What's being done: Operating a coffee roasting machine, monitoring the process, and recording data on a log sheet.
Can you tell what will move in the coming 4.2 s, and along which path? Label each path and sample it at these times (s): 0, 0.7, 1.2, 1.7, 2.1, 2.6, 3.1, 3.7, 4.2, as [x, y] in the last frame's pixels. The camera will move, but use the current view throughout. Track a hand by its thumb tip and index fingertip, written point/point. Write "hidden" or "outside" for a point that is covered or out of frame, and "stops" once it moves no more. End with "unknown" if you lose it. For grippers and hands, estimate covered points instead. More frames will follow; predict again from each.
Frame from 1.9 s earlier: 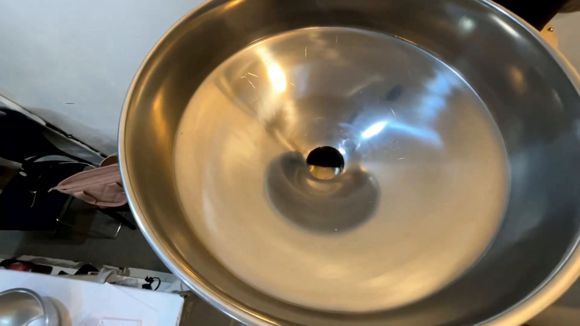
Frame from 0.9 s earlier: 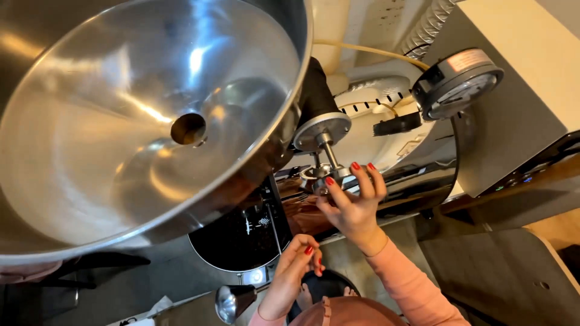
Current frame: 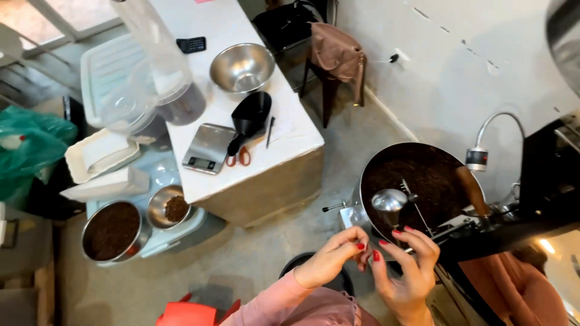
left hand: [363, 246]/[365, 250] outside outside outside [383, 292]/[383, 305] [264, 249]/[268, 257] [259, 250]/[263, 256] [360, 294]/[358, 303] outside
right hand: [381, 254]/[384, 244] outside outside outside [401, 294]/[396, 287] [270, 244]/[265, 242] [264, 244]/[256, 241] [372, 297]/[365, 290] outside

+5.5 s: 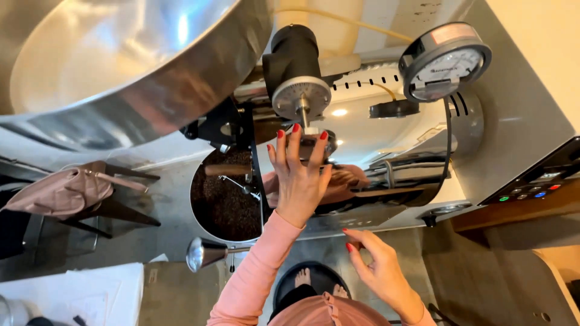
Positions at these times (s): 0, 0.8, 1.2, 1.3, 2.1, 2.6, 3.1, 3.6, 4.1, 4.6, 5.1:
left hand: [327, 164]/[324, 139] [354, 208]/[339, 209] [366, 237]/[345, 244] [370, 242]/[351, 249] [348, 306]/[369, 301] [367, 316]/[389, 306] [374, 318]/[389, 312] [383, 320]/[393, 315] [377, 319]/[391, 316] [373, 320]/[388, 316] [374, 322]/[389, 317]
right hand: [352, 247]/[346, 233] [346, 239]/[342, 234] [359, 255]/[357, 256] [363, 259]/[361, 260] [384, 295]/[375, 289] [399, 308]/[390, 300] stops

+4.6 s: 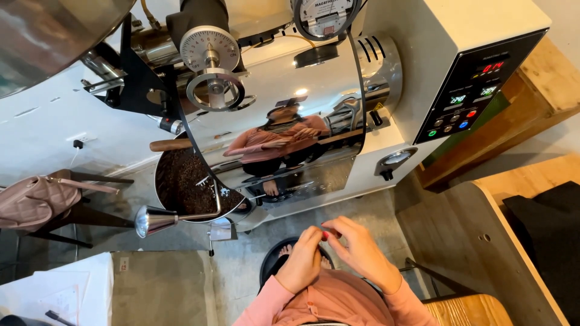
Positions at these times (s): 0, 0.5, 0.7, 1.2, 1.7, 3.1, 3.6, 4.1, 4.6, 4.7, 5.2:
left hand: [314, 250]/[326, 244] [314, 252]/[327, 244] [316, 249]/[327, 243] [323, 254]/[328, 244] [324, 255]/[328, 246] [320, 261]/[327, 251] [322, 257]/[328, 248] [326, 254]/[328, 248] stops
right hand: [328, 233]/[322, 228] [327, 233]/[322, 228] [328, 234]/[322, 229] [328, 235]/[321, 231] [327, 238]/[319, 234] [320, 245]/[312, 241] [321, 242]/[314, 237] [324, 238]/[316, 234] [327, 236]/[320, 232] stops

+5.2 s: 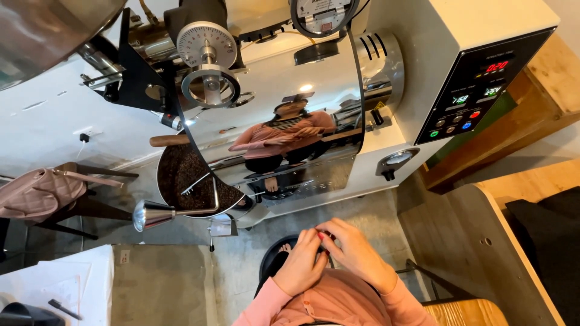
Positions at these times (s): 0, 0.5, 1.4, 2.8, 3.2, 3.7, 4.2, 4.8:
left hand: [324, 252]/[325, 247] [325, 251]/[326, 246] [325, 253]/[325, 248] [320, 256]/[320, 252] [317, 254]/[320, 252] [317, 253]/[319, 254] [315, 254]/[318, 253] [311, 258]/[314, 251]
right hand: [322, 235]/[316, 231] [322, 233]/[316, 230] [322, 236]/[316, 232] [318, 240]/[313, 236] [317, 240]/[311, 237] [316, 242]/[310, 237] [313, 242]/[308, 238] [304, 245]/[298, 243]

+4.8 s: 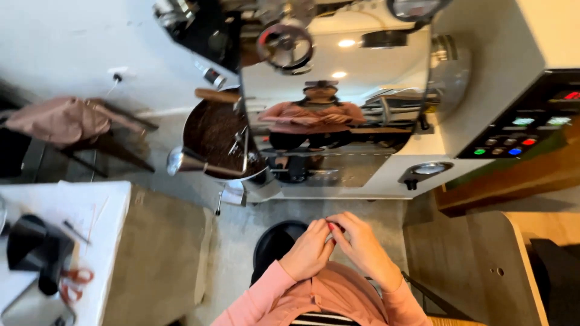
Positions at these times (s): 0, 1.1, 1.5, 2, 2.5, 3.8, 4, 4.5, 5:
left hand: [332, 240]/[336, 234] [185, 258]/[184, 260] [191, 233]/[193, 231] [207, 91]/[204, 92] [216, 68]/[217, 70] [215, 115]/[214, 110] [219, 166]/[221, 161] [234, 245]/[230, 242] [231, 238]/[230, 235]
right hand: [331, 225]/[324, 222] [176, 157]/[185, 137] [178, 156]/[190, 137] [186, 164]/[198, 145] [182, 166]/[193, 146] [192, 161]/[200, 143] [192, 161]/[198, 142] [205, 242]/[205, 234] [230, 259]/[232, 250]

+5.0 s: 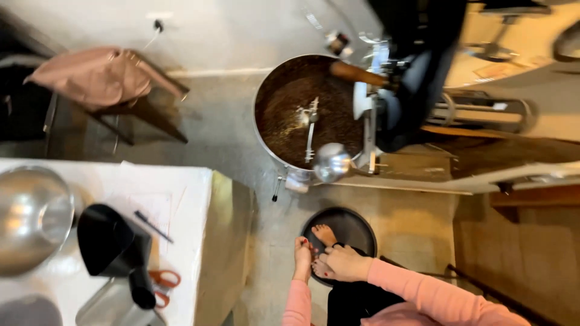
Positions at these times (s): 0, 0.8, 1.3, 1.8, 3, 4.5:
left hand: [307, 241]/[306, 239] [328, 234]/[327, 232] [297, 235]/[298, 234] [294, 242]/[294, 240] [298, 246]/[298, 243] [271, 272]/[273, 267]
right hand: [326, 274]/[325, 262] [338, 261]/[336, 255] [325, 161]/[325, 153] [322, 172]/[332, 169] [316, 130]/[302, 135] [266, 269]/[260, 271]

